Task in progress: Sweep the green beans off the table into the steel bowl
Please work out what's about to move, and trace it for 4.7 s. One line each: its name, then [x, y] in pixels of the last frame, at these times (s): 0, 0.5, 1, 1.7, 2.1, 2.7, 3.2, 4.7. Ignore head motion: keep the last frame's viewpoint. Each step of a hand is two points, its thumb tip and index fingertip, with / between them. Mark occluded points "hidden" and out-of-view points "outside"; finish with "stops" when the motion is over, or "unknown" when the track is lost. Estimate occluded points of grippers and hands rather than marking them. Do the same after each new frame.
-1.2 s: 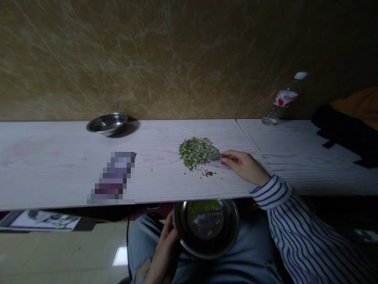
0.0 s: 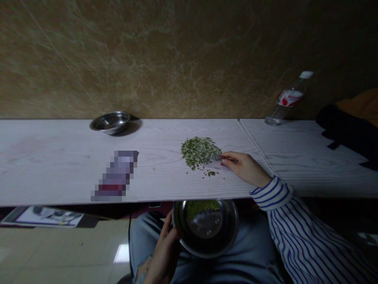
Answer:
large steel bowl: [206, 227] [206, 227] [205, 227] [205, 227] [202, 226] [206, 226] [210, 226] [196, 229]
clear plastic protractor scraper: [216, 163] [215, 163] [208, 162] [211, 167] [194, 166] [223, 165] [218, 171] [194, 192]
left hand: [183, 226]/[179, 204] [182, 225]/[177, 204] [181, 225]/[175, 205] [182, 226]/[177, 204] [179, 228]/[174, 205] [182, 225]/[178, 204] [188, 227]/[183, 202] [170, 232]/[168, 206]
right hand: [223, 160]/[217, 157] [221, 161]/[215, 158] [217, 160]/[210, 158] [219, 163]/[211, 161] [201, 161]/[192, 160] [230, 164]/[225, 161] [225, 171]/[220, 166] [198, 188]/[191, 188]

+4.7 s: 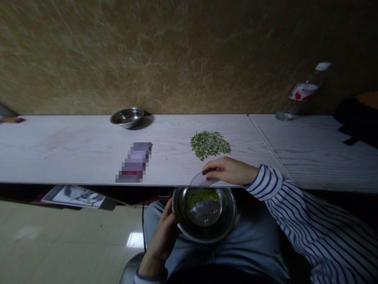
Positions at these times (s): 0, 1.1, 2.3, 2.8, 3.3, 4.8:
large steel bowl: [204, 213] [220, 222] [219, 214] [219, 213] [213, 212] [221, 214]
clear plastic protractor scraper: [203, 179] [243, 168] [250, 164] [219, 160] [202, 153] [205, 147]
left hand: [181, 213]/[179, 192] [197, 223]/[192, 203] [195, 209]/[193, 195] [196, 204]/[194, 192] [189, 205]/[188, 193] [196, 208]/[193, 195]
right hand: [207, 175]/[200, 176] [251, 168]/[247, 165] [253, 162]/[252, 159] [227, 161]/[226, 159] [207, 154]/[205, 154] [213, 146]/[210, 144]

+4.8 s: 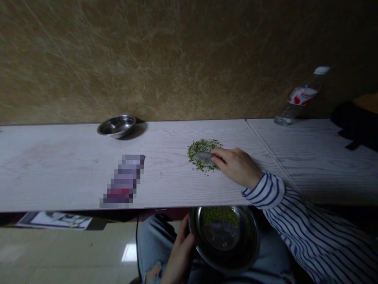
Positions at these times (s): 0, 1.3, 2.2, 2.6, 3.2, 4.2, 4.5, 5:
clear plastic protractor scraper: [204, 159] [196, 177] [216, 181] [217, 182] [215, 181] [211, 179] [215, 177] [218, 178]
right hand: [213, 158]/[209, 156] [204, 173]/[200, 174] [224, 178]/[218, 178] [228, 181]/[222, 180] [227, 182]/[222, 182] [223, 180]/[218, 180] [225, 178]/[221, 177] [228, 179]/[223, 178]

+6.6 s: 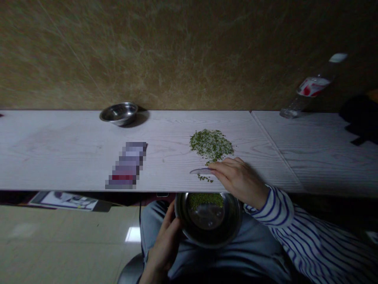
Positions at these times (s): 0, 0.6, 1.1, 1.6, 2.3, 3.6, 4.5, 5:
large steel bowl: [208, 218] [212, 218] [220, 220] stops
clear plastic protractor scraper: [203, 171] [212, 188] [217, 181] [221, 157] [226, 159] [236, 183] [231, 176] [229, 179]
left hand: [184, 213]/[182, 196] [190, 213]/[187, 195] [197, 214]/[193, 195] [194, 216]/[190, 195] [193, 214]/[190, 195] stops
right hand: [212, 171]/[208, 170] [223, 183]/[216, 184] [229, 182]/[223, 180] [231, 158]/[226, 155] [232, 159]/[227, 157] [250, 187]/[244, 185] [244, 179]/[237, 177] [242, 182]/[236, 180]

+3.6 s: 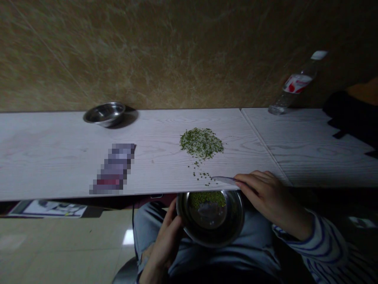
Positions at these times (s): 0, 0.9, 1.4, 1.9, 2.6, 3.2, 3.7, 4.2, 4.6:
clear plastic protractor scraper: [225, 181] [221, 174] [219, 177] [217, 175] [215, 175] [218, 178] [213, 177] [216, 173] [213, 174]
right hand: [239, 184]/[233, 182] [233, 176]/[226, 175] [231, 179]/[225, 177] [228, 176]/[223, 175] [227, 177]/[221, 176] [229, 179]/[224, 178] [225, 178]/[219, 177] [227, 174]/[221, 173] [225, 175]/[219, 174]

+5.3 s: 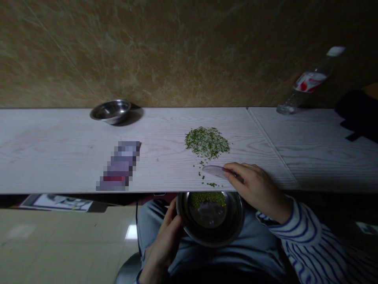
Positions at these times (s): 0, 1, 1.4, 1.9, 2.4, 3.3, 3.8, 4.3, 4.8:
clear plastic protractor scraper: [216, 171] [216, 166] [212, 162] [213, 162] [214, 168] [214, 170] [213, 167] [212, 169] [211, 174]
right hand: [227, 171]/[221, 169] [227, 166]/[222, 164] [220, 162]/[215, 159] [222, 162]/[216, 159] [226, 167]/[220, 166] [225, 169]/[219, 168] [224, 166]/[217, 164] [222, 168]/[215, 167] [221, 173]/[215, 172]

